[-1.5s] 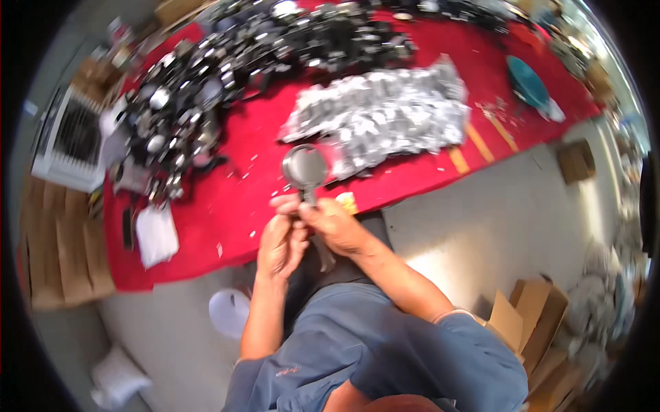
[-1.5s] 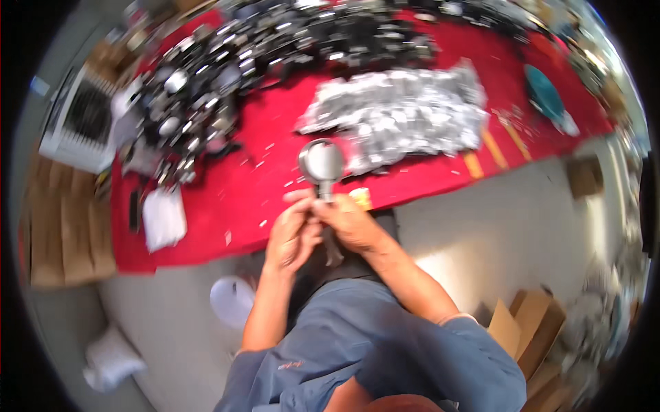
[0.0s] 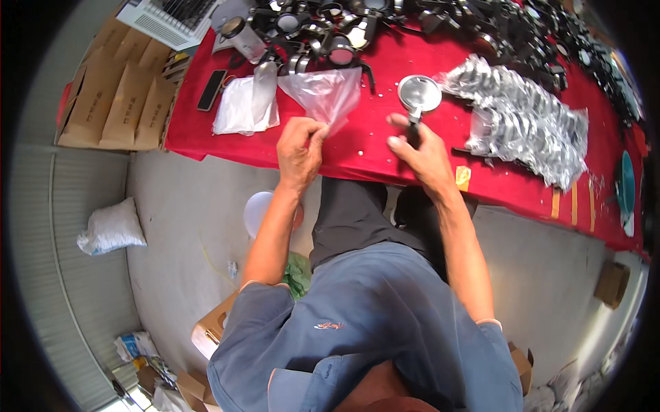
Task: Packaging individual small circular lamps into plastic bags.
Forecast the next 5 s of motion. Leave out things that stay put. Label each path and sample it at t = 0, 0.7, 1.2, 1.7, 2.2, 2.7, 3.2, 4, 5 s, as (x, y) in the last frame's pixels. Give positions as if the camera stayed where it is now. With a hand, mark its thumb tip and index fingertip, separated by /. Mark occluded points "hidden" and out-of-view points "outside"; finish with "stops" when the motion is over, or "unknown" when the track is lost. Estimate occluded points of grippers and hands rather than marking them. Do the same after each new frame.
round lamp with black handle: (419, 96) (415, 108) (464, 151) (415, 171) (416, 163) (428, 134) (435, 124) (481, 139) (471, 137)
round lamp with black handle: (340, 51) (340, 51) (340, 51) (340, 51) (340, 51) (340, 51) (340, 51) (340, 51) (428, 148)
small clear plastic bag: (324, 95) (381, 144) (409, 139) (424, 149) (415, 146) (426, 143) (436, 131) (481, 140) (470, 138)
left hand: (325, 129)/(321, 128) (386, 141)/(384, 141) (395, 134)/(392, 132) (404, 146)/(401, 148) (414, 156)/(410, 160) (406, 167)/(386, 159) (422, 163)/(418, 145) (453, 132)/(443, 117) (404, 197)/(405, 189)
right hand: (389, 141)/(393, 122) (385, 146)/(391, 138) (458, 186)/(445, 194) (416, 202)/(425, 205) (409, 183)/(415, 171) (410, 171)/(414, 156) (419, 176)/(421, 152) (462, 172)/(461, 166) (404, 172)/(384, 171)

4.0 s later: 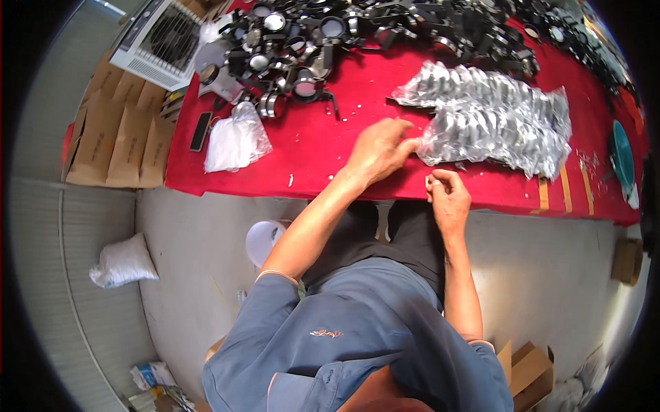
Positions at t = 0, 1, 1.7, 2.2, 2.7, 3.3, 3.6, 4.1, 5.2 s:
round lamp with black handle: (305, 88) (389, 161) (391, 168) (388, 136) (383, 140) (410, 143) (378, 193) (371, 189) (368, 129)
small clear plastic bag: (251, 131) (251, 131) (243, 137) (310, 156) (334, 163) (345, 165) (358, 162) (371, 172) (368, 135)
left hand: (413, 141)/(402, 129) (372, 213)/(373, 205) (242, 137)/(236, 138) (285, 157)/(304, 151) (322, 178)/(315, 171) (331, 168)/(329, 171) (352, 166)/(346, 169) (361, 178)/(359, 185) (381, 165)/(366, 162)
right hand: (434, 178)/(432, 173) (363, 190)/(348, 191) (377, 209)/(370, 210) (351, 181)/(356, 166) (352, 184)/(359, 186) (388, 177)/(399, 182) (396, 227)/(405, 221) (389, 211)/(396, 197) (378, 191)/(382, 161)

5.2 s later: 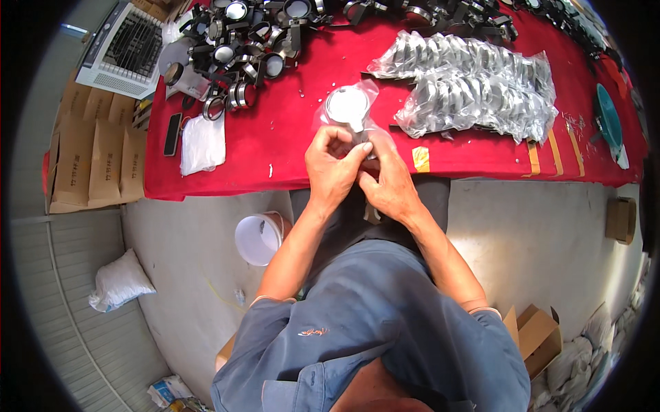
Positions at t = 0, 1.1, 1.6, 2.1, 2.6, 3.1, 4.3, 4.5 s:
round lamp with black handle: (348, 107) (398, 108) stops
round lamp with black handle: (242, 95) (238, 96) (233, 100) (266, 137) (328, 206) (346, 189) (351, 113) (382, 105)
small clear plastic bag: (349, 113) (397, 110) stops
small clear plastic bag: hidden hidden hidden hidden hidden (203, 146) (328, 154) (335, 142)
left hand: (365, 143)/(349, 141) (240, 97)/(225, 96) (224, 97)/(221, 93) (253, 137)/(256, 123) (296, 184)/(295, 166) (195, 144)/(196, 143) (320, 150)/(319, 151) (318, 141)/(320, 143)
right hand: (365, 171)/(365, 139) (392, 152)/(395, 151) (399, 154)/(401, 151) (390, 160)/(392, 142) (350, 236)/(367, 227) (359, 223)/(368, 217) (340, 158)/(345, 147) (363, 144)/(367, 133)

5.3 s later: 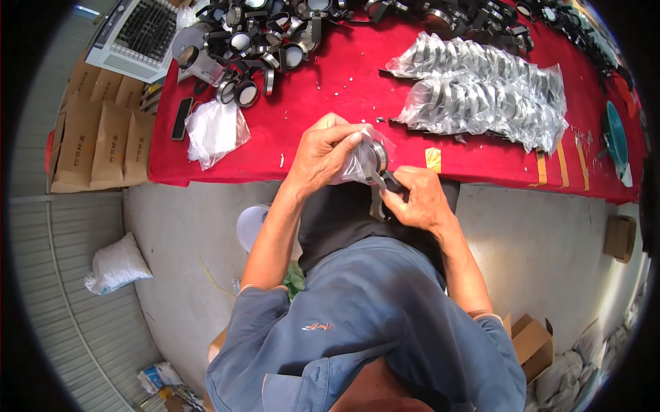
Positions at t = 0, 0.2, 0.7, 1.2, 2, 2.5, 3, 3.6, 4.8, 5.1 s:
round lamp with black handle: (369, 158) (367, 159) (377, 125) (360, 65) (417, 108) stops
round lamp with black handle: (293, 56) (293, 56) (293, 56) (293, 56) (310, 57) (322, 59) (361, 127) (392, 129) (360, 104) (409, 101)
small clear plastic bag: (363, 154) (372, 154) (378, 132) (367, 72) (415, 109) stops
small clear plastic bag: (223, 136) (223, 136) (223, 136) (223, 136) (223, 136) (223, 136) (223, 136) (215, 130) (336, 145) (350, 144)
left hand: (361, 138)/(367, 128) (369, 147)/(378, 139) (378, 165)/(370, 150) (374, 104)/(365, 99) (343, 56)/(330, 48) (316, 79)/(316, 73) (355, 180)/(351, 169) (201, 129)/(202, 130) (348, 148)/(344, 148) (325, 136)/(325, 145)
right hand: (388, 189)/(402, 190) (381, 183)/(392, 181) (375, 168)/(375, 153) (401, 154)/(407, 137) (413, 157)/(413, 153) (405, 154)/(404, 146) (368, 169)/(357, 165) (393, 169)/(381, 168) (344, 158)/(353, 145) (379, 137)/(385, 126)

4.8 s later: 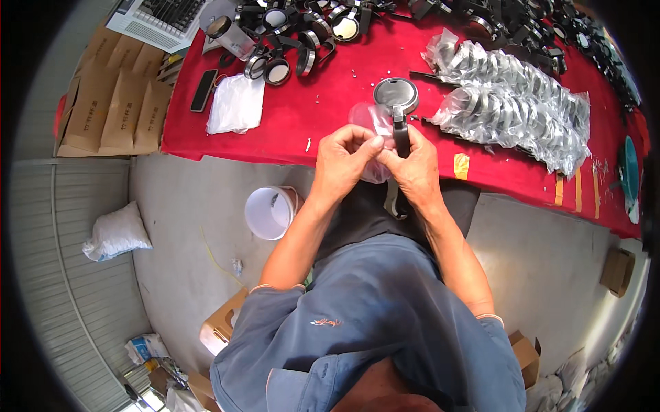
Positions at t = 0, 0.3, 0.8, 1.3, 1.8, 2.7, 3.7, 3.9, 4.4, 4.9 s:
round lamp with black handle: (396, 98) (446, 103) (403, 165) (399, 155) (414, 135) (404, 115) (420, 89) (426, 68) (443, 109) (442, 113)
small clear plastic bag: (371, 136) (385, 137) (403, 140) (391, 127) (410, 145) (398, 116) (417, 95) (422, 73) (442, 111) (438, 115)
left hand: (381, 141)/(376, 140) (358, 125)/(357, 134) (396, 137)/(385, 137) (397, 139)/(392, 141) (400, 137)/(396, 135) (393, 156)/(389, 138) (399, 132)/(385, 101) (408, 106)/(405, 87) (422, 113)/(434, 102) (345, 87)/(339, 77)
right hand: (374, 150)/(384, 139) (412, 134)/(418, 124) (416, 201)/(427, 198) (412, 183)/(421, 176) (409, 180)/(419, 178) (396, 169)/(397, 154) (411, 150)/(412, 130) (457, 162)/(456, 154) (465, 165)/(460, 159) (475, 165)/(472, 158)

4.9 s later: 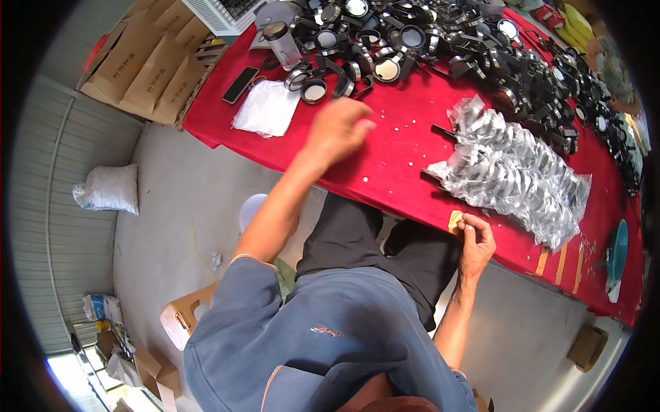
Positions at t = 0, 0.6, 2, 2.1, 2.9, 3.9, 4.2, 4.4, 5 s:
round lamp with black handle: (343, 87) (342, 89) (393, 216) (393, 216) (433, 146) (475, 190) (417, 222) (422, 243) (404, 211)
small clear plastic bag: hidden hidden (271, 108) (272, 108) (360, 142) (404, 190) (420, 198) (410, 204) (416, 200)
left hand: (371, 124)/(367, 113) (345, 105)/(335, 86) (271, 113)/(263, 109) (270, 111)/(263, 109) (344, 156)/(343, 156) (393, 168)/(397, 161) (409, 185)/(418, 177) (406, 184)/(415, 176) (409, 203)/(423, 198)
right hand: (468, 223)/(467, 216) (465, 220)/(463, 214) (384, 256)/(383, 249) (384, 256)/(383, 249) (382, 183)/(398, 161) (438, 214)/(440, 221) (423, 251)/(412, 250) (431, 268)/(416, 256) (401, 237)/(407, 243)

